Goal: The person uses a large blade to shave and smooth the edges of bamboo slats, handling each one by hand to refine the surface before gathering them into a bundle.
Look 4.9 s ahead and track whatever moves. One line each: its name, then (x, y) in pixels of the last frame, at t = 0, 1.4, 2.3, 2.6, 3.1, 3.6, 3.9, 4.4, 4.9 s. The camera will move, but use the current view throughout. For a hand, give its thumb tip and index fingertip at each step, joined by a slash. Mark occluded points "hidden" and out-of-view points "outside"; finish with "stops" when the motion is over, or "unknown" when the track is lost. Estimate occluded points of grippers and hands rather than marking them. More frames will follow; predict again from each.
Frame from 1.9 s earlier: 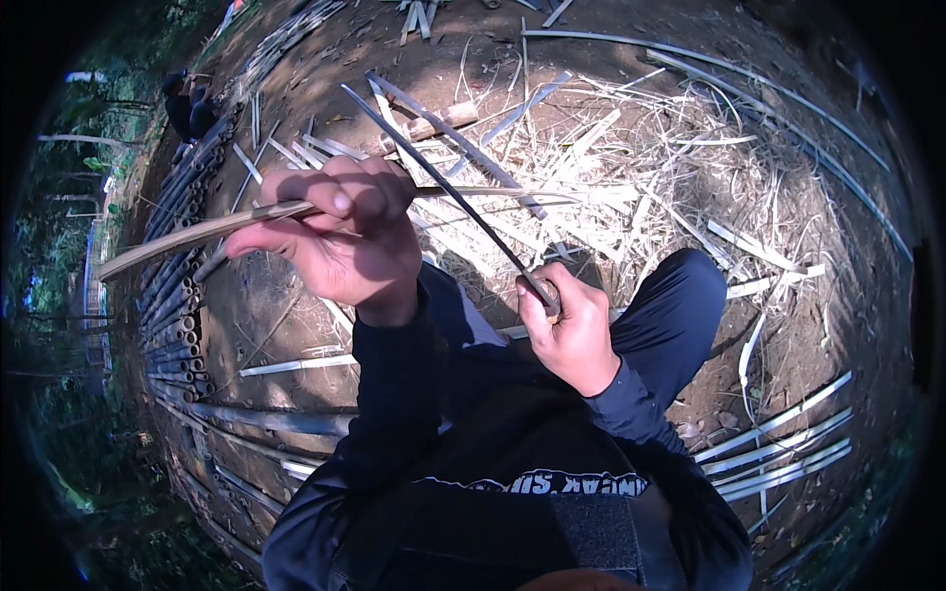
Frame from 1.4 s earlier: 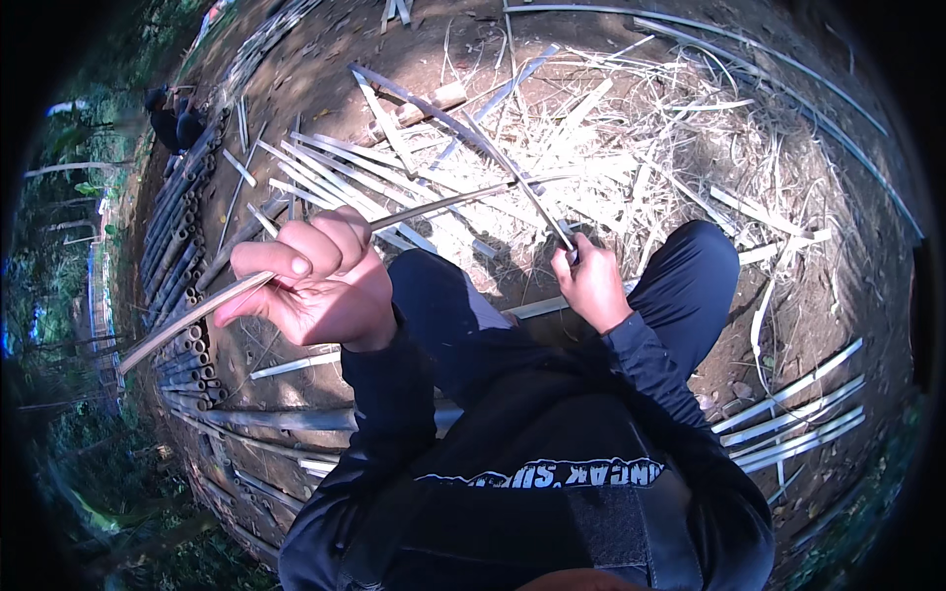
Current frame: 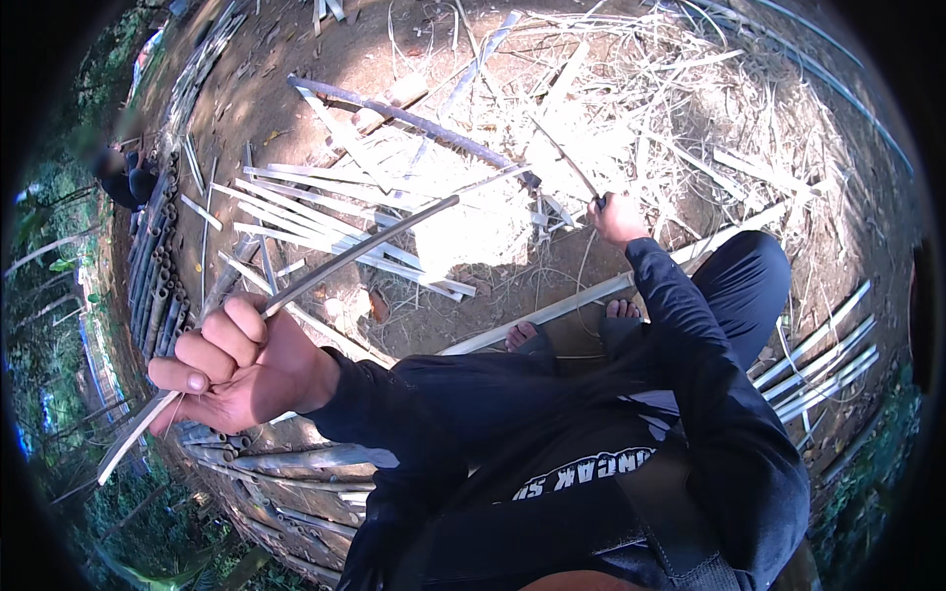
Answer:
large machete with perforated blade: (566, 157) (567, 184) (590, 279) (590, 279) (590, 279) (590, 279) (590, 279) (578, 205) (573, 207)
long bamboo slat: (399, 229) (217, 518) (280, 147) outside (554, 118) (554, 188) (504, 273) (448, 287) (439, 311)
right hand: (591, 206)/(605, 211) (557, 177)/(578, 155) (478, 302)/(449, 286) (487, 57)/(455, 24) (539, 42)/(527, 50) (546, 118)/(537, 112) (553, 133)/(533, 153) (594, 235)/(612, 221) (574, 239)/(603, 221)

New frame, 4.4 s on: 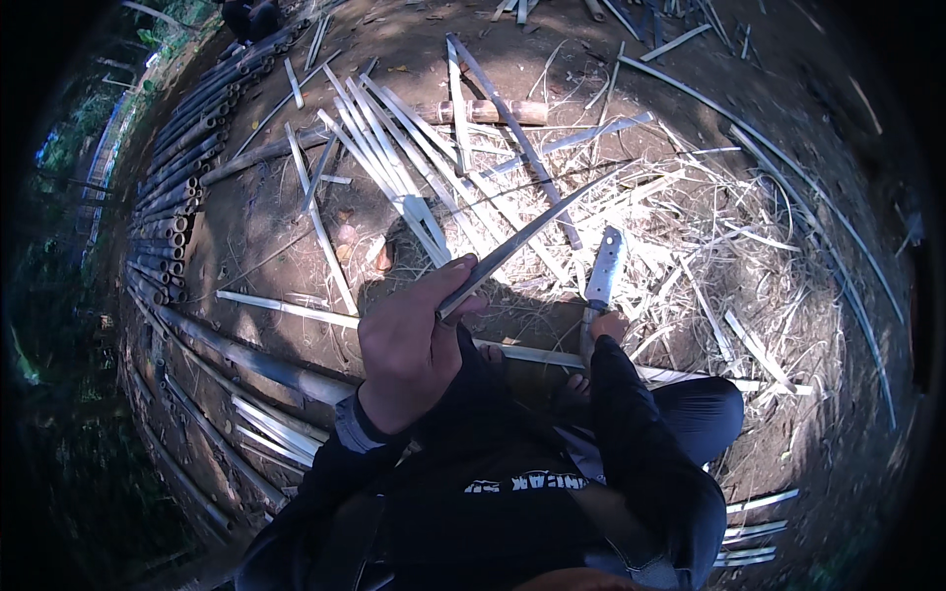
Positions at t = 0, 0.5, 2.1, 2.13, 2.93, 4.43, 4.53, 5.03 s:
large machete with perforated blade: (603, 278) (599, 276) (540, 286) (537, 285) (514, 282) (580, 248) (617, 240) (626, 229)
long bamboo slat: (535, 226) (520, 236) (566, 242) (564, 241) (577, 241) (584, 237) stops
left hand: (457, 296)/(463, 267) (469, 293)/(469, 269) (476, 299)/(509, 281) (476, 298)/(506, 285) (477, 306)/(509, 290) (491, 296)/(523, 269) stops
right hand: (594, 315)/(614, 314) (577, 308)/(608, 309) (583, 376)/(597, 355) (582, 376)/(598, 354) (591, 375)/(609, 357) (601, 348)/(617, 355) (610, 328)/(625, 339) (612, 314)/(624, 328)

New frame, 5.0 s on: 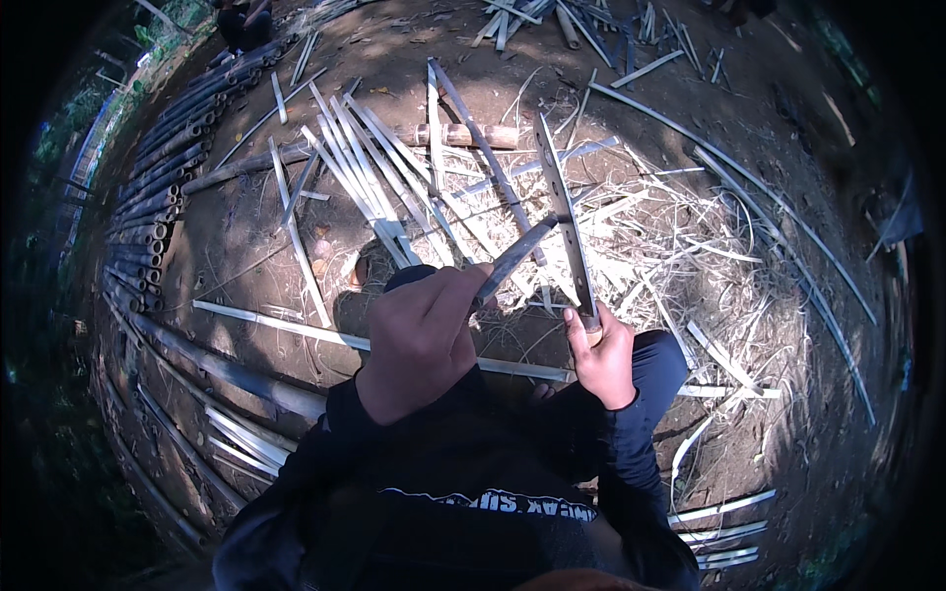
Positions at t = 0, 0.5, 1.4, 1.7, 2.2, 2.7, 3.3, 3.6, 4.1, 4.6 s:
large machete with perforated blade: (568, 225) (568, 235) (558, 223) (567, 229) (581, 223) (551, 220) (577, 225) (530, 245) (555, 240) (598, 227)
long bamboo slat: (535, 233) (533, 231) (522, 225) (527, 226) (513, 225) (501, 221) (521, 227) (536, 219) (545, 232) (545, 249)
left hand: (456, 285)/(483, 260) (450, 288)/(476, 263) (438, 286)/(461, 253) (430, 295)/(459, 259) (423, 276)/(455, 252) (418, 286)/(443, 251) (423, 273)/(458, 252) (430, 268)/(460, 249) (421, 299)/(458, 270) (425, 311)/(461, 289)
right hand: (569, 312)/(581, 325) (573, 328)/(579, 329) (570, 313)/(583, 315) (566, 319)/(575, 321) (578, 299)/(588, 303) (562, 314)/(571, 318) (573, 312)/(582, 315) (550, 330)/(561, 330) (567, 312)/(575, 310) (584, 284)/(591, 287)

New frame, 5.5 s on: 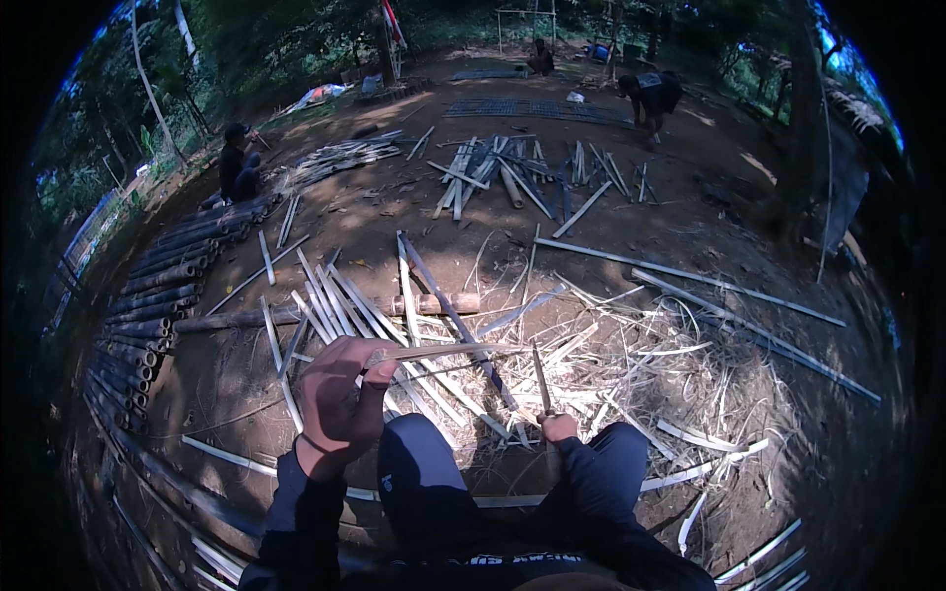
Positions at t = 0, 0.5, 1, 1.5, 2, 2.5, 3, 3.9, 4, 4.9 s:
large machete with perforated blade: (542, 384) (500, 369) (495, 375) (520, 383) (498, 369) (483, 366) (484, 363) (473, 373) (509, 374) (501, 388)
long bamboo slat: (458, 349) (476, 310) (461, 298) (479, 308) (481, 311) (463, 311) (441, 297) (446, 303) (464, 307) (443, 337)
left hand: (391, 361)/(390, 354) (392, 282)/(406, 276) (300, 253)/(339, 241) (393, 251)/(405, 253) (351, 276)/(375, 267) (366, 283)/(380, 274) (333, 274)/(348, 264) (321, 277)/(344, 267) (336, 284)/(351, 270) (273, 314)/(305, 301)
right hand: (541, 415)/(553, 423) (511, 434)/(518, 437) (509, 434)/(517, 437) (526, 417)/(533, 428) (505, 418)/(516, 427) (503, 419)/(511, 423) (495, 416)/(505, 423) (493, 415)/(501, 417) (502, 419)/(510, 422) (494, 425)/(503, 431)

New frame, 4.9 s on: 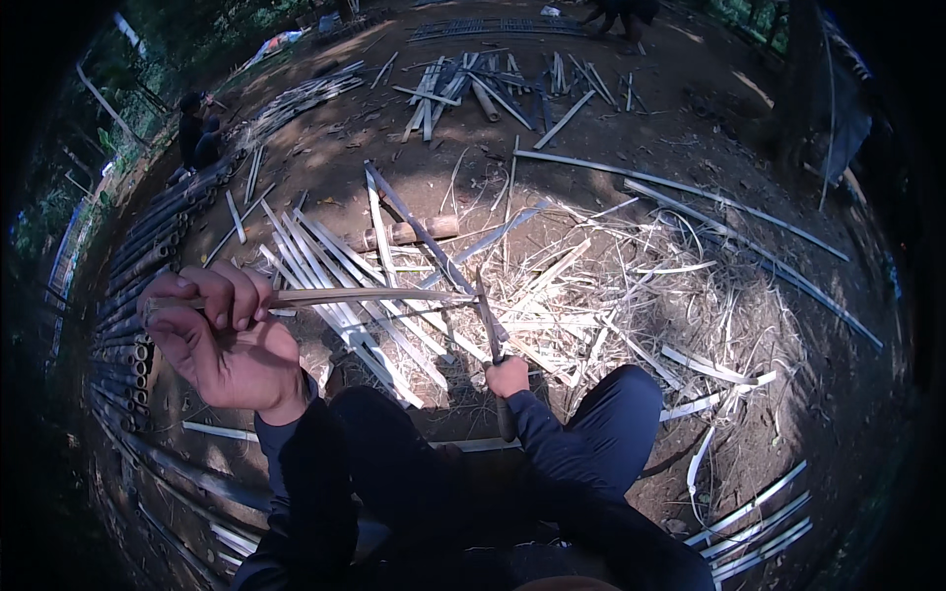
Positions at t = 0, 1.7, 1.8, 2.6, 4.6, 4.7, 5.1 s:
large machete with perforated blade: (489, 322) (494, 332) (493, 331) (383, 288) (448, 312) (440, 312) (480, 333)
right hand: (484, 364)/(496, 370) (496, 362)/(512, 372) (495, 365)/(511, 376) (412, 332)/(425, 325) (461, 354)/(476, 359) (455, 356)/(470, 361) (484, 364)/(499, 376)

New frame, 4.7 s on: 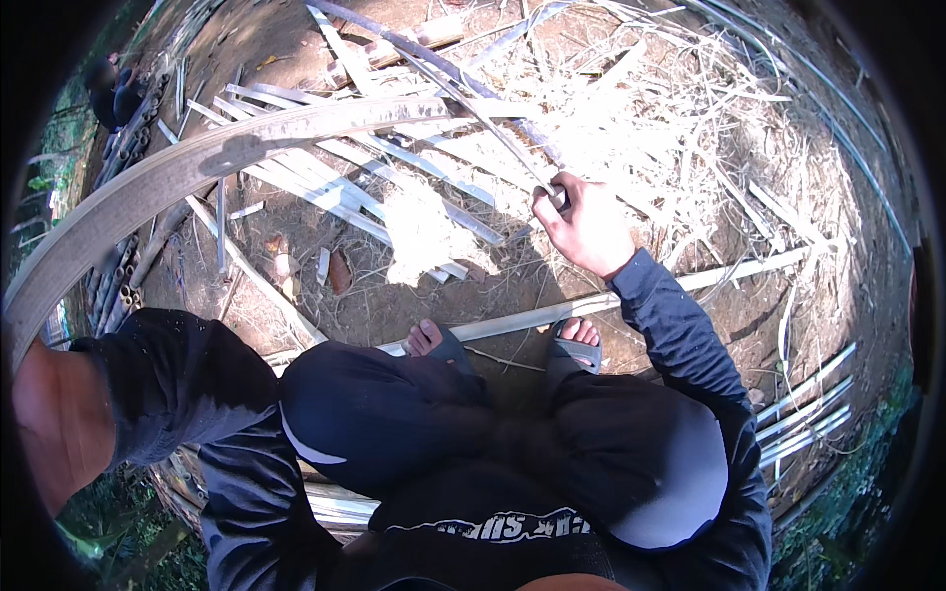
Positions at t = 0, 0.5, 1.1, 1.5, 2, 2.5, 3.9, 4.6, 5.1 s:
large machete with perforated blade: (495, 130) (553, 158) (603, 162) (594, 162) (602, 160) (587, 165) (606, 179) stops
long bamboo slat: hidden hidden (360, 222) (408, 201) (362, 210) (279, 295) (286, 385) (295, 379) (216, 512)
right hand: (536, 200)/(558, 205) (568, 205)/(589, 220) (603, 215)/(619, 225) (605, 208)/(618, 219) (612, 201)/(626, 212) (591, 209)/(608, 210) (589, 239)/(619, 221) stops

